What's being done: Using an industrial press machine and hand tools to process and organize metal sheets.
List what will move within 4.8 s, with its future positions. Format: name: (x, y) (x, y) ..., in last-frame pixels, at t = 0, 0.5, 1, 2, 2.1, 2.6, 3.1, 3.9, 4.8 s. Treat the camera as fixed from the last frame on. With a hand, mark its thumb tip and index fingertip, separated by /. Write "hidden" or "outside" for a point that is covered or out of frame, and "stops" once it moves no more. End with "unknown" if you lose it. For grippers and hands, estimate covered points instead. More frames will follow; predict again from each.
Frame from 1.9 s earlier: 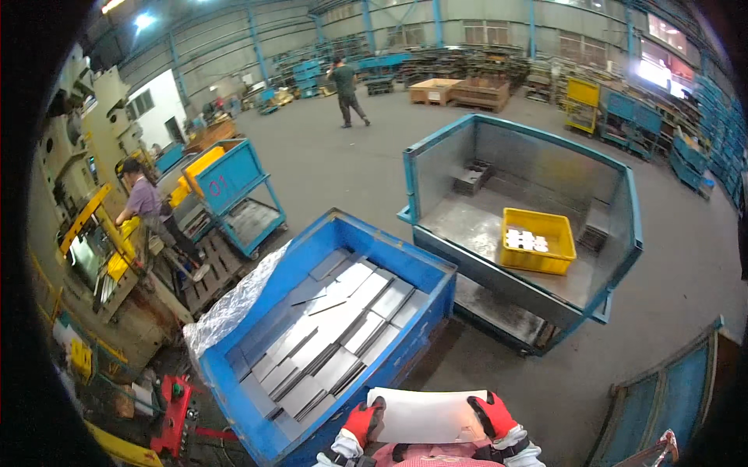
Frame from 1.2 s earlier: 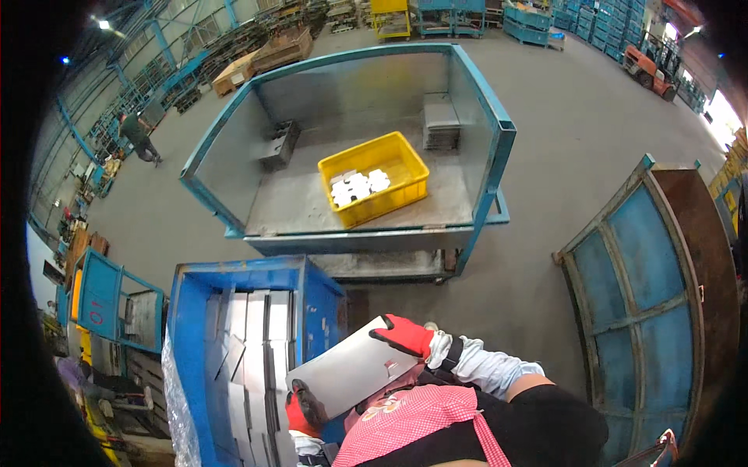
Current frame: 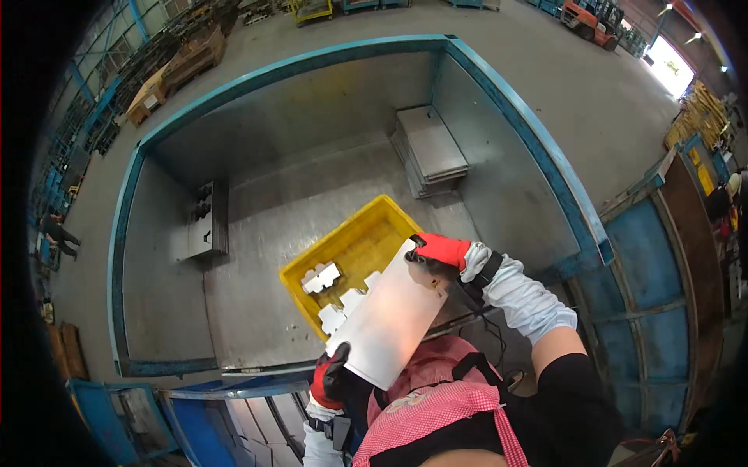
stack of long metal sheets: (389, 318) (422, 199) (426, 123) (435, 135) stops
left hand: (343, 349)/(350, 338) (416, 267)/(416, 257) (449, 202)/(455, 207) (441, 156)/(412, 150) (432, 157)/(402, 151) (280, 348)/(255, 353) (426, 443)/(418, 445) outside (442, 463)/outside
right hand: (406, 256)/(415, 251) (403, 156)/(406, 150) (456, 145)/(459, 128) (451, 182)/(448, 188) (455, 176)/(445, 184) (435, 247)/(433, 231) (432, 233)/(429, 227) (350, 256)/(355, 250) (322, 267)/(333, 266)

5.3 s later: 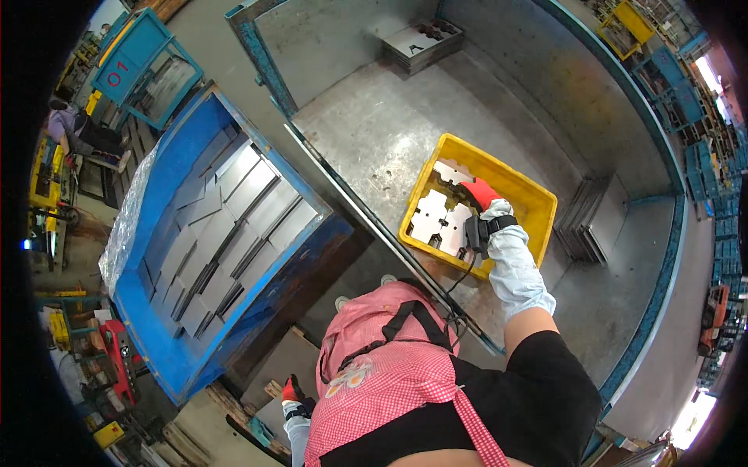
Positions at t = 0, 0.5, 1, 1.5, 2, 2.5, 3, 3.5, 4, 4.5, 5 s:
stack of rectangular metal blanks: (238, 172) (238, 172) (238, 172) (238, 172) (238, 172) (238, 172) (238, 172) (238, 172) (238, 172) (238, 172) (224, 225)
left hand: (300, 383)/(289, 371) (298, 369)/(295, 363) (308, 375)/(301, 367) (338, 400)/(333, 396) (330, 391)/(321, 385) (347, 418)/(348, 416) (257, 370)/(253, 374) (208, 332)/(203, 334) stops
right hand: (459, 185)/(464, 187) (463, 189)/(471, 182) (481, 174)/(486, 168) (454, 159)/(466, 135) (282, 244)/(275, 210) (229, 278)/(220, 256) (218, 269)/(215, 253) (218, 268)/(208, 255) (219, 269)/(209, 262) (222, 261)/(218, 262) (214, 256)/(204, 257)

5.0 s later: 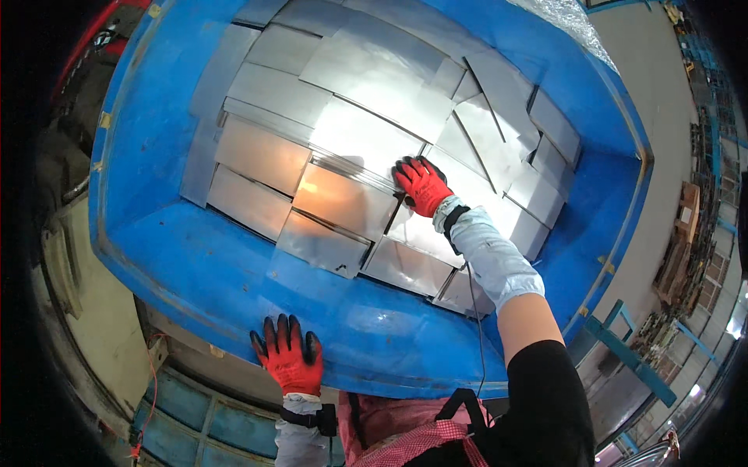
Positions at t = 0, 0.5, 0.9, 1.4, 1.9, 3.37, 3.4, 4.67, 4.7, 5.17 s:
stack of rectangular metal blanks: (463, 196) (458, 195) (459, 204) (451, 206) (443, 211) (456, 329) (461, 331) (248, 458) (243, 457) (165, 456)
left hand: (308, 339)/(292, 323) (304, 337)/(290, 322) (304, 338)/(290, 321) (325, 326)/(309, 307) (415, 200)/(411, 198) (411, 433)/(400, 418) (413, 440)/(402, 425) outside outside outside/(181, 464)
right hand: (408, 196)/(398, 170) (410, 194)/(402, 179) (413, 204)/(404, 177) (409, 202)/(401, 184) (485, 223)/(510, 217) (534, 338)/(528, 319) (534, 340)/(529, 318) outside/(253, 461) (237, 465)/(245, 458) (140, 449)/(146, 452)

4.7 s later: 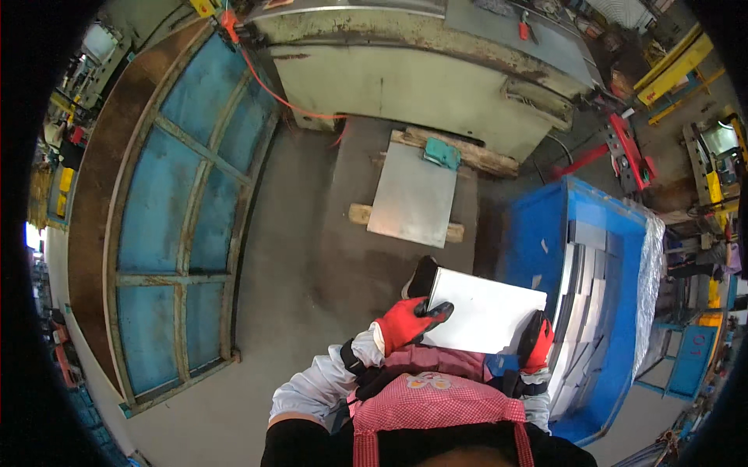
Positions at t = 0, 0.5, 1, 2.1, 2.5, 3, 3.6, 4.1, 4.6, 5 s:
stack of rectangular metal blanks: (484, 313) (529, 192) (481, 42) outside outside outside outside stops
left hand: (443, 317)/(437, 311) (458, 210)/(455, 211) (425, 76)/(424, 48) outside outside outside outside (409, 30)/(414, 24) outside outside
right hand: (538, 318)/(532, 322) (571, 216)/(570, 224) (529, 88)/(530, 97) (423, 2)/outside (460, 3)/(461, 1) (410, 4)/outside (458, 13)/(459, 11) (451, 6)/(445, 8) (454, 9)/(449, 5) (450, 4)/(444, 6)

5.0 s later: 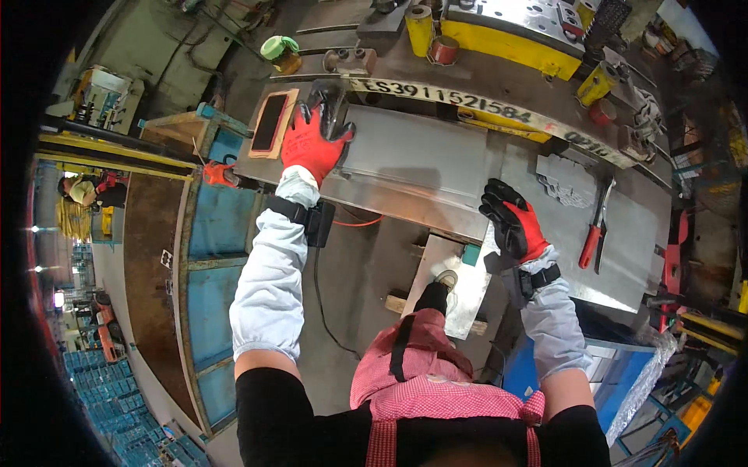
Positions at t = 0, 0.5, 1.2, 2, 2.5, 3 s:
left hand: (350, 132)/(317, 100) (348, 127)/(318, 95) (416, 180)/(395, 133) (464, 319)/(476, 309) (520, 355)/(525, 352) (543, 390)/(558, 379)
right hand: (501, 200)/(495, 183) (505, 216)/(500, 196) (532, 420)/(540, 412) (358, 435)/(355, 430) (391, 462)/(388, 454) outside

